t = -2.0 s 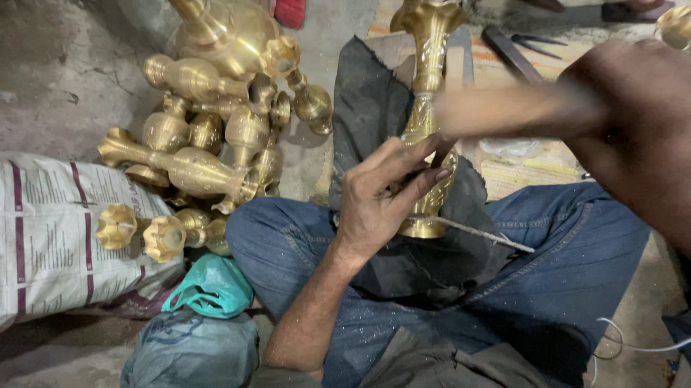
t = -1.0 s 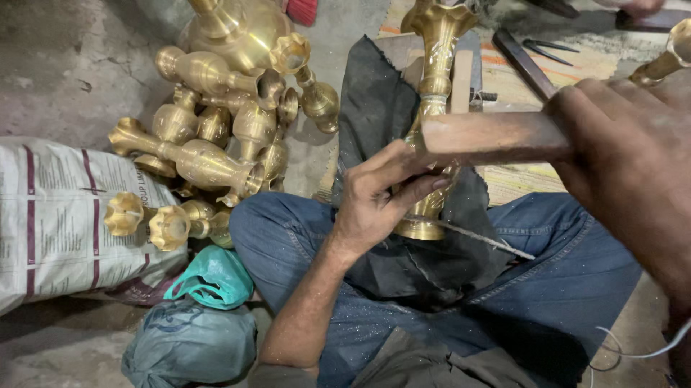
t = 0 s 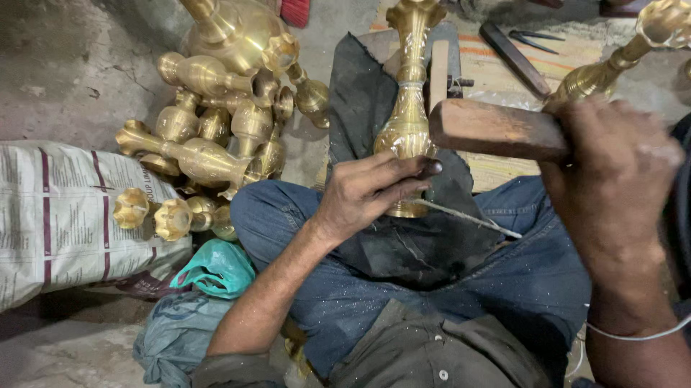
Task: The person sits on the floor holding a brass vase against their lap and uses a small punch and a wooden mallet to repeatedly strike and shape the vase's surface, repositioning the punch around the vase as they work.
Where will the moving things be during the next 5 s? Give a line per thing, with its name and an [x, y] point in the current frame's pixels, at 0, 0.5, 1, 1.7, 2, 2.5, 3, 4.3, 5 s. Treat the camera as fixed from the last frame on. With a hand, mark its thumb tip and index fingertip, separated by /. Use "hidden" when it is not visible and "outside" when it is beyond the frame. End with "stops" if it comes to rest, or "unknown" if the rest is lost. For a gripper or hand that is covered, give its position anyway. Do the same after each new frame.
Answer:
wooden mallet: [524, 134] [517, 155] [524, 146] [574, 120] [519, 151] [527, 146] [522, 148] [588, 145] [592, 150]
small metal punch: [425, 170] [416, 175] [425, 168] [436, 166] [422, 170] [427, 169] [425, 169] [446, 159] [450, 158]
left hand: [419, 193]/[424, 161] [419, 187]/[425, 157] [424, 190]/[429, 157] [424, 190]/[431, 159] [424, 187]/[432, 161] [425, 188]/[431, 157] [425, 184]/[434, 156] [429, 184]/[445, 145] [434, 184]/[451, 147]
right hand: [542, 142]/[561, 125] [523, 151]/[540, 126] [546, 145]/[561, 132] [519, 142]/[553, 107] [536, 150]/[554, 132] [549, 152]/[558, 138] [551, 155]/[551, 135] [544, 152]/[571, 152] [542, 152]/[560, 145]

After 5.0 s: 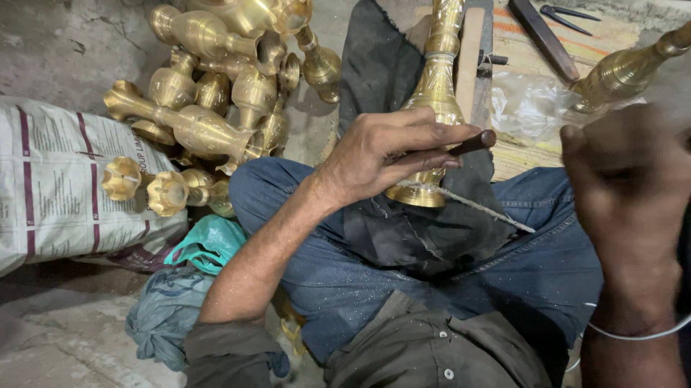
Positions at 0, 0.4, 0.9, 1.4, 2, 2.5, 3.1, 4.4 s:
wooden mallet: [626, 145] [634, 136] [569, 144] [578, 144] [639, 149] [569, 148] [634, 143] [569, 133]
small metal punch: [471, 144] [472, 146] [470, 147] [474, 147] [479, 147] [478, 147] [475, 148] [431, 152]
left hand: [449, 171]/[473, 133] [448, 170]/[475, 133] [450, 171]/[478, 132] [452, 169]/[482, 133] [455, 169]/[491, 138] [454, 169]/[490, 136] [447, 166]/[478, 136] [426, 173]/[427, 143]
right hand: [569, 144]/[592, 138] [574, 148]/[593, 150] [571, 152]/[596, 148] [591, 152]/[602, 143] [592, 149]/[608, 145] [572, 160]/[596, 152] [574, 157]/[601, 144] [553, 123]/[566, 99]

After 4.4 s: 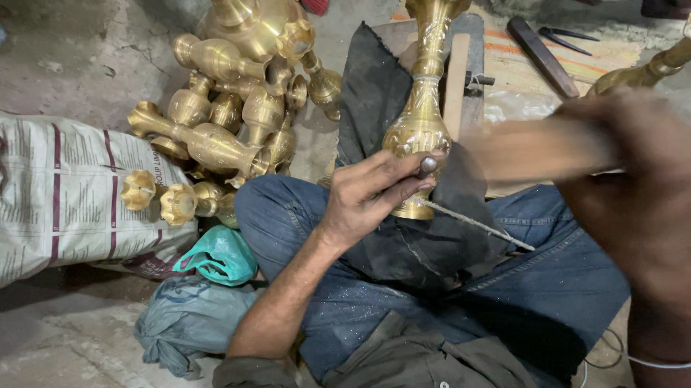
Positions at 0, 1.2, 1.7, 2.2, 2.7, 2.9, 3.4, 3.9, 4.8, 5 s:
wooden mallet: [556, 149] [572, 145] [535, 158] [537, 161] [542, 162] [536, 162] [460, 107] [462, 120] [475, 133] [496, 117]
small metal punch: [426, 167] [430, 169] [432, 169] [432, 172] [436, 172] [435, 174] [348, 143] [398, 159] [407, 169] [409, 171]
left hand: [422, 187]/[422, 158] [421, 191]/[427, 156] [423, 189]/[434, 154] [420, 187]/[436, 157] [421, 184]/[439, 156] [424, 186]/[441, 156] [360, 149]/[350, 122] [419, 178]/[406, 145] [410, 183]/[398, 171] [413, 183]/[401, 171]
right hand: [541, 139]/[551, 116] [557, 158]/[576, 136] [552, 173]/[578, 139] [565, 165]/[580, 146] [552, 166]/[574, 153] [550, 168]/[575, 147] [432, 174]/[473, 88] [437, 170]/[447, 110] [521, 128]/[519, 92] [505, 130]/[507, 89]

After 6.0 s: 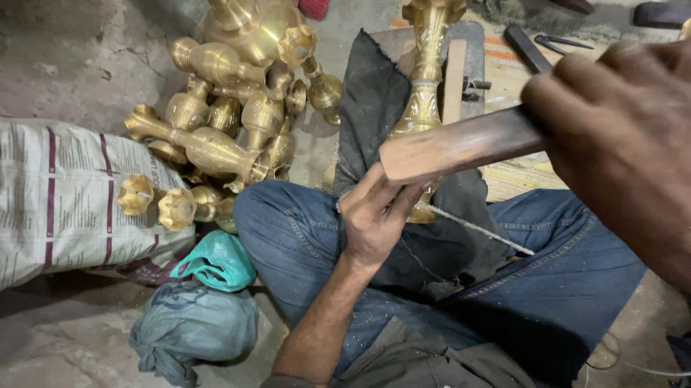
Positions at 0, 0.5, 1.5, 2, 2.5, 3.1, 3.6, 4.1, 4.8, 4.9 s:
wooden mallet: [491, 138] [503, 141] [503, 148] [508, 151] [516, 156] [510, 160] [549, 147] [539, 161] [544, 159] [634, 134]
small metal punch: hidden hidden hidden hidden hidden hidden [346, 129] [444, 174] [441, 175] [450, 171]
left hand: [425, 180]/[416, 160] [423, 186]/[415, 166] [422, 187]/[421, 169] [425, 190]/[424, 174] [426, 193]/[420, 179] [425, 192]/[422, 180] [369, 151]/[364, 123] [430, 196]/[441, 160] [434, 193]/[446, 161] [435, 196]/[447, 161]
right hand: [539, 131]/[538, 104] [533, 147]/[547, 109] [533, 151]/[555, 122] [566, 155]/[563, 129] [539, 156]/[556, 125] [545, 165]/[556, 135] [538, 158]/[574, 138] [546, 167]/[556, 145] [568, 153]/[581, 140] [554, 147]/[579, 139]

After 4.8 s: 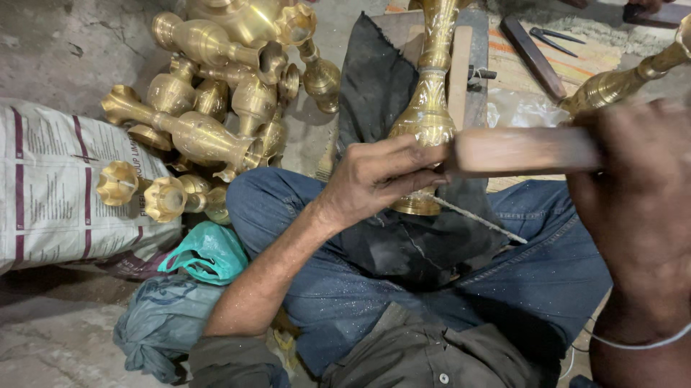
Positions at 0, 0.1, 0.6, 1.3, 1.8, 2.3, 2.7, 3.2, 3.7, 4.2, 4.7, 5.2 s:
wooden mallet: [545, 151] [636, 128] [632, 125] [637, 132] [630, 139] [546, 155] [623, 142] [547, 158] [562, 158] [527, 124] [476, 98] [487, 111]
small metal punch: [443, 166] [451, 161] [454, 160] [457, 161] [458, 162] [449, 169] [464, 166] [452, 170] [462, 165] [417, 141] [366, 147] [425, 154]
left hand: [434, 184]/[448, 152] [435, 186]/[449, 151] [435, 185]/[453, 149] [438, 184]/[456, 147] [441, 189]/[461, 149] [440, 187]/[461, 151] [441, 185]/[464, 152] [445, 189]/[466, 160] [443, 183]/[465, 152] [419, 164]/[423, 145] [388, 161]/[377, 128] [427, 175]/[430, 139]
right hand: [568, 146]/[583, 133] [556, 139]/[582, 131] [569, 142]/[595, 134] [570, 143]/[589, 140] [570, 161]/[585, 149] [566, 154]/[579, 142] [576, 151]/[596, 146] [572, 157]/[585, 146] [576, 155]/[588, 150] [513, 142]/[550, 97] [445, 155]/[450, 102] [467, 148]/[493, 115]

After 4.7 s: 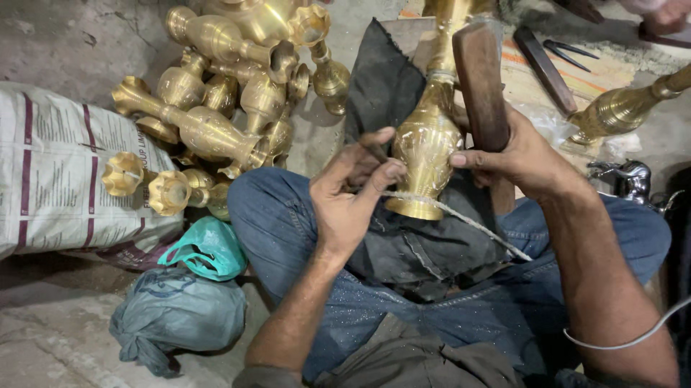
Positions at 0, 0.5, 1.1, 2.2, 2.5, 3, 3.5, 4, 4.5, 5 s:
wooden mallet: [486, 108] [496, 121] [615, 155] [641, 124] [609, 151] [526, 162] [537, 162] [613, 153] [618, 148] [543, 165]
small metal punch: [373, 151] [431, 162] [444, 162] [443, 161] [445, 163] [428, 168] [436, 169] [451, 170] [454, 172] [448, 176]
left hand: [394, 166]/[384, 133] [433, 183]/[438, 148] [437, 186]/[440, 153] [436, 185]/[441, 151] [439, 188]/[446, 152] [435, 185]/[438, 168] [436, 188]/[448, 159] [436, 194]/[451, 160] stops
right hand: [451, 164]/[459, 110] [473, 157]/[502, 126] [561, 140]/[574, 121] [549, 155]/[579, 135] [553, 163]/[574, 144] [553, 173]/[567, 151] [558, 161]/[577, 143] [558, 165]/[581, 151] [559, 172]/[586, 152] [566, 180]/[587, 152]

